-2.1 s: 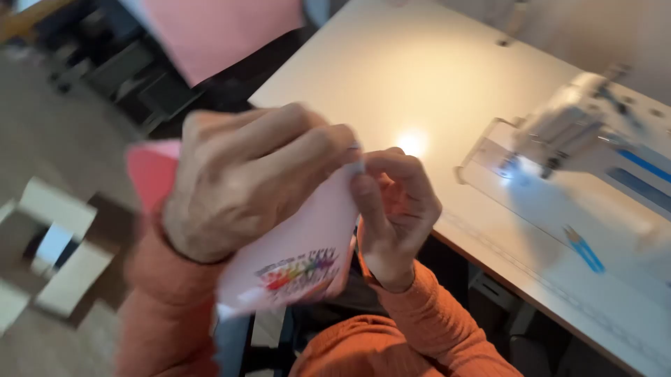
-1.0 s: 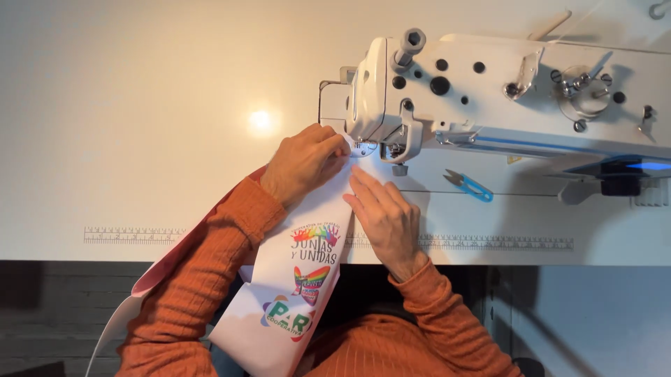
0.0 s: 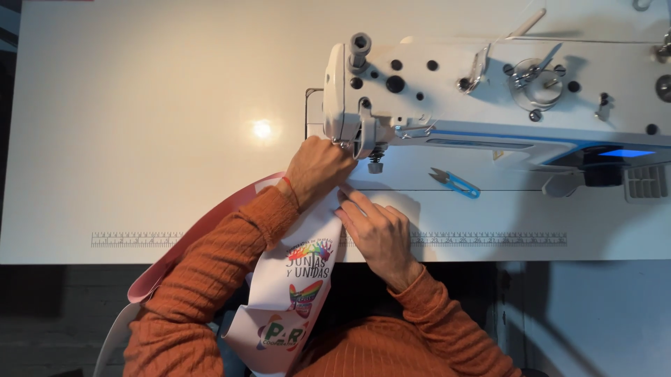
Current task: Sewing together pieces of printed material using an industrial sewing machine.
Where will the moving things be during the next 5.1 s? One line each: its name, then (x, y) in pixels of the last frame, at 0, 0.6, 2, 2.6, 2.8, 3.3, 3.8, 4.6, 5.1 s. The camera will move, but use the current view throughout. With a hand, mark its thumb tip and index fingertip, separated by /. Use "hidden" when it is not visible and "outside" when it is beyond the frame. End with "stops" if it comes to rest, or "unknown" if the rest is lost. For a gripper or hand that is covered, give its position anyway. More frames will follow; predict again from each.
pink, white and black fabric piece with printed logos: (283, 270) (286, 266) (283, 266) (266, 260) (263, 251) (259, 249) (257, 243) (254, 243) (253, 250)
left hand: (341, 162)/(337, 163) (337, 151)/(316, 140) (333, 174)/(319, 166) (331, 170)/(329, 164) (331, 166)/(330, 161) (332, 166)/(329, 159) stops
right hand: (339, 215)/(348, 204) (340, 215)/(344, 197) (341, 203)/(342, 183) (334, 197)/(340, 180) (334, 193)/(340, 175) (333, 191)/(337, 173) (330, 189)/(335, 172) (342, 185)/(347, 172) (377, 162)/(371, 160)

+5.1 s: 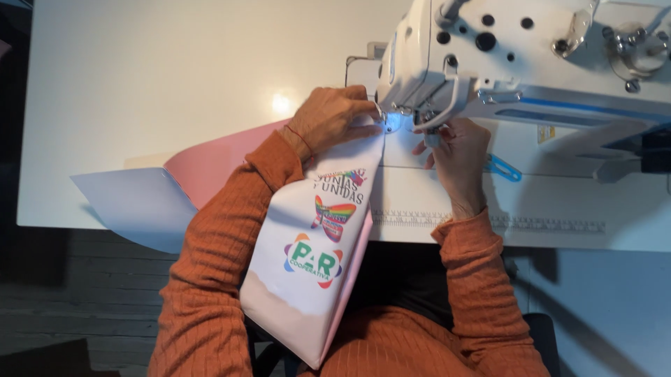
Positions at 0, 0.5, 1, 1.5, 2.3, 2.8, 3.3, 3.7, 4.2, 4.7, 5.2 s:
pink, white and black fabric piece with printed logos: (288, 215) (290, 217) (287, 213) (289, 212) (292, 210) (269, 225) (238, 215) (218, 201) (229, 165) (252, 177) (235, 186)
left hand: (380, 132)/(372, 119) (380, 128)/(370, 119) (378, 132)/(370, 122) (380, 130)/(371, 117) (380, 123)/(370, 113) (58, 206)/(39, 208) (131, 266)/(120, 272) outside (284, 210)/(285, 200) (345, 210)/(370, 193) (349, 207)/(372, 188)
right hand: (426, 129)/(421, 126) (552, 177)/(593, 161) (555, 179)/(565, 173) (556, 185)/(596, 168) (545, 198)/(563, 188) (350, 317)/(353, 288) (331, 285)/(326, 282) (362, 279)/(354, 278) (336, 282)/(327, 279) (398, 234)/(402, 229) (353, 223)/(362, 182)

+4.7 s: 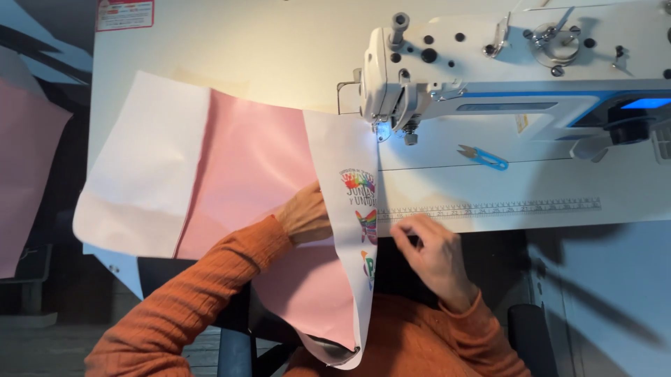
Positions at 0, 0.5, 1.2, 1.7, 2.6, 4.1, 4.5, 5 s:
pink, white and black fabric piece with printed logos: (262, 188) (248, 196) (250, 193) (258, 214) (252, 187) (253, 182) (248, 172) (248, 162)
left hand: (346, 213)/(367, 195) (350, 211)/(369, 192) (356, 223)/(370, 197) (314, 190)/(327, 174) (368, 176)/(378, 154) (364, 174)/(377, 143) (363, 164)/(376, 137) (364, 155)/(372, 132)
right hand: (395, 230)/(399, 226) (352, 221)/(357, 185) (366, 208)/(377, 175) (365, 211)/(380, 181) (367, 219)/(385, 180) (369, 214)/(383, 171) (369, 202)/(383, 162) (370, 192)/(384, 155)

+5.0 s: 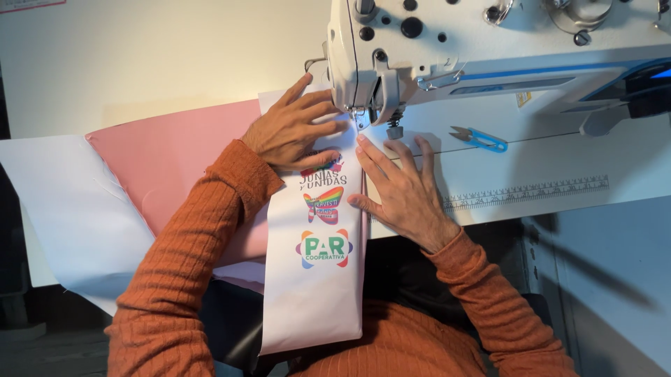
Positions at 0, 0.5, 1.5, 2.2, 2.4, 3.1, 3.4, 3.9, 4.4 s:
pink, white and black fabric piece with printed logos: (199, 178) (200, 169) (224, 206) (222, 207) (224, 205) (213, 204) (206, 202) (206, 198) (200, 183)
left hand: (339, 153)/(347, 123) (339, 150)/(338, 121) (320, 240)/(325, 211) (334, 236)/(346, 206) (336, 236)/(350, 206) (335, 191)/(335, 152) (344, 194)/(358, 148) (340, 196)/(357, 150) (336, 184)/(354, 140)
right hand: (348, 198)/(363, 151) (348, 192)/(363, 143) (368, 252)/(375, 201) (374, 251)/(374, 177) (377, 250)/(371, 179) (370, 252)/(368, 180) (370, 244)/(365, 181) (367, 240)/(363, 177) (364, 229)/(360, 166)

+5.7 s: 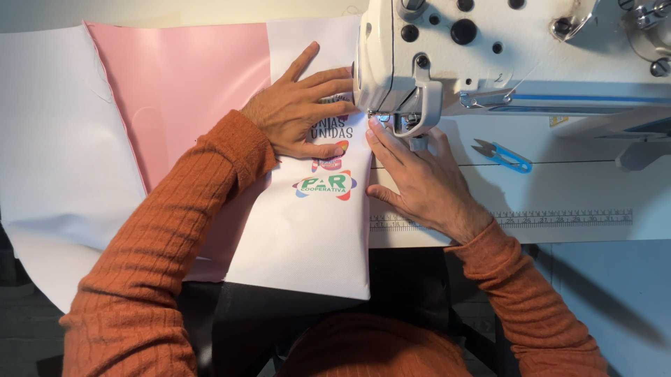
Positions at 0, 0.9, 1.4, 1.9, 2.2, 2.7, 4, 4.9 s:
pink, white and black fabric piece with printed logos: (194, 131) (206, 173) (203, 163) (209, 161) (211, 174) (214, 155) (205, 159) (216, 132)
left hand: (343, 151)/(357, 110) (231, 228)/(210, 232) (248, 233)/(268, 187) (293, 215)/(309, 189) (292, 210)/(302, 189) (262, 196)/(272, 187) (354, 222)/(374, 159) (357, 189)/(374, 130)
right hand: (366, 195)/(373, 134) (372, 283)/(390, 254) (355, 281)/(372, 262) (375, 272)/(392, 249) (369, 249)/(378, 202) (370, 245)/(377, 202) (371, 243)/(378, 205) (372, 214)/(381, 175)

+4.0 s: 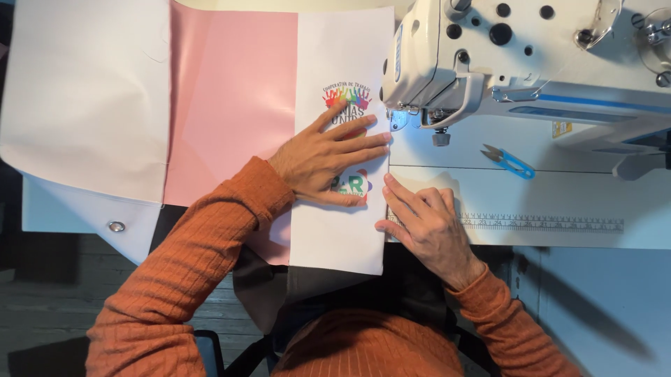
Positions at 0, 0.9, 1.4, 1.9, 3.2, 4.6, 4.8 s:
pink, white and black fabric piece with printed logos: (225, 136) (238, 112) (241, 94) (247, 78) (255, 91) (248, 78) (250, 72)
left hand: (363, 207)/(385, 149) (368, 176)/(386, 122) (372, 157)/(382, 115) (373, 147)/(375, 102) (364, 205)/(393, 152) (356, 188)/(387, 146) (356, 182)/(387, 140)
right hand: (379, 228)/(387, 192) (381, 200)/(391, 164) (386, 184)/(393, 148) (388, 169)/(396, 133) (387, 208)/(397, 174) (389, 197)/(396, 162) (389, 191)/(396, 156)

